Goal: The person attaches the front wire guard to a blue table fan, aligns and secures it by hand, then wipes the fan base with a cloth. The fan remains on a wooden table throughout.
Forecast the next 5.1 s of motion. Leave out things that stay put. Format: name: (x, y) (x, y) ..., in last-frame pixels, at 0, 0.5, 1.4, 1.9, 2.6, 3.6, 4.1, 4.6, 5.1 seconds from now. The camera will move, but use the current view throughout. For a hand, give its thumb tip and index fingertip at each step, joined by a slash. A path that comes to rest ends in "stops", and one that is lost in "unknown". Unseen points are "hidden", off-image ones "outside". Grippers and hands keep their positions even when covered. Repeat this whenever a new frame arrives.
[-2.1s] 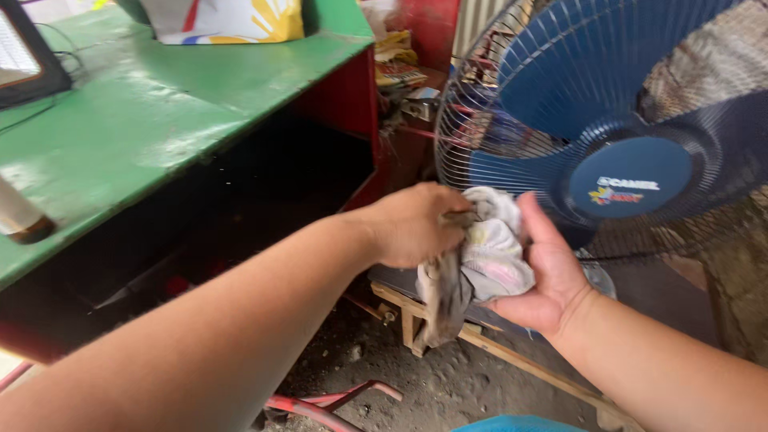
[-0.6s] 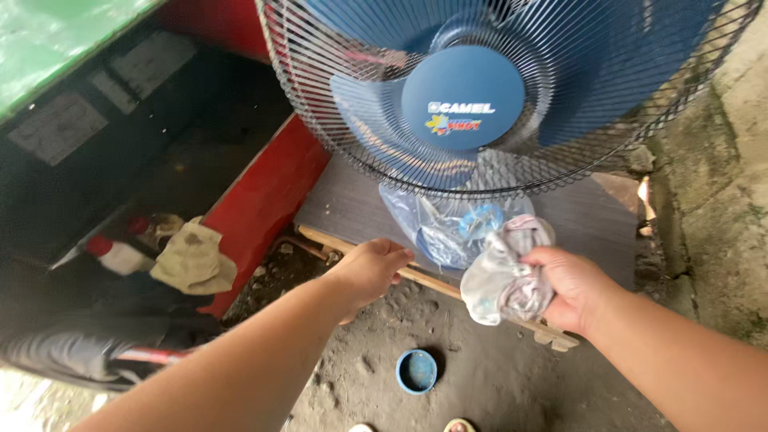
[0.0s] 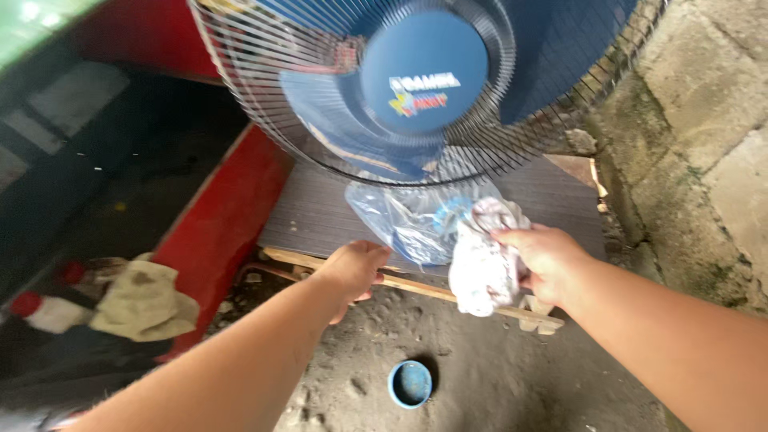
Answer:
white-grey cleaning cloth: (486, 258) (491, 247) (464, 228) (432, 232) (419, 220) (408, 197) (359, 213) (358, 192) (397, 198)
left hand: (388, 253)/(389, 258) (399, 248)/(382, 238) (405, 243)/(399, 243) (369, 213)/(372, 222) (371, 223)/(353, 215) (430, 247)/(380, 222) stops
right hand: (495, 235)/(496, 235) (499, 213)/(499, 204) (448, 209)/(444, 184) (419, 222)/(409, 207) (429, 225)/(414, 216) (418, 200)/(406, 184) (370, 209)/(362, 200) (381, 200)/(357, 188) (404, 212)/(391, 186)

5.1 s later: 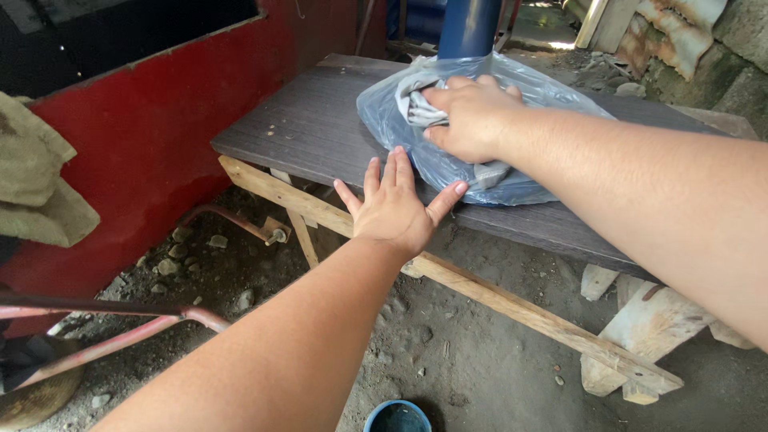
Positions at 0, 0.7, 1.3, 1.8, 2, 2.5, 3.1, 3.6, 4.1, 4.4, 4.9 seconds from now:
white-grey cleaning cloth: (426, 108) (589, 131) (504, 105) (522, 104) (616, 114) (594, 135) (670, 138) (554, 85) (520, 127) (669, 114) (550, 117)
left hand: (467, 186)/(395, 146) (481, 189)/(419, 114) (522, 214)/(541, 161) (522, 210)/(540, 166) (524, 209)/(543, 167) (570, 190)/(579, 125) (566, 193)/(580, 143) (540, 157)/(502, 103) (540, 166)/(468, 101) (539, 164)/(466, 106) (522, 151)/(460, 107)
right hand: (434, 131)/(421, 91) (616, 142)/(604, 122) (524, 136)/(524, 100) (544, 136)/(542, 115) (615, 128)/(625, 106) (557, 67)/(558, 66) (655, 99)/(640, 70) (590, 109)/(569, 92) (591, 138)/(565, 122) (678, 121)/(659, 100) (606, 144)/(576, 133)

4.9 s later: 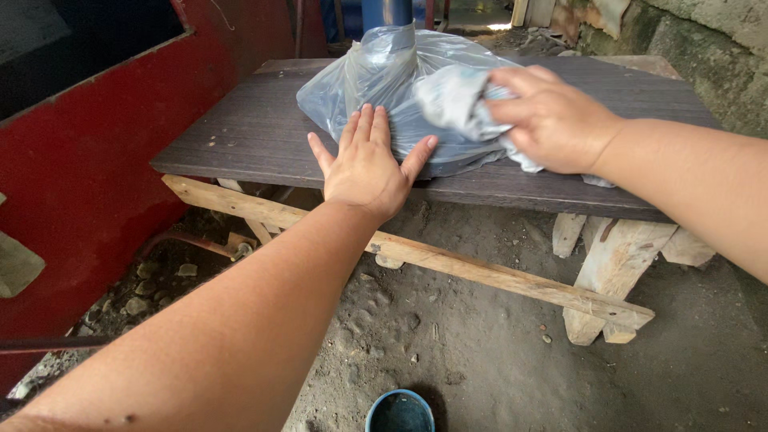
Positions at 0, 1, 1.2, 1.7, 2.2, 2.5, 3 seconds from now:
white-grey cleaning cloth: (466, 102) (319, 98) (296, 116) (445, 105) (529, 142) (538, 107) (547, 45)
left hand: (436, 141)/(375, 105) (393, 169)/(354, 139) (391, 168)/(352, 135) (384, 167)/(340, 141) (377, 117)/(325, 110) (357, 84)/(293, 26) outside
right hand: (521, 121)/(493, 115) (357, 133)/(323, 105) (334, 109)/(306, 105) (462, 115)/(444, 99) (537, 91)/(548, 96) (525, 69)/(558, 57) outside

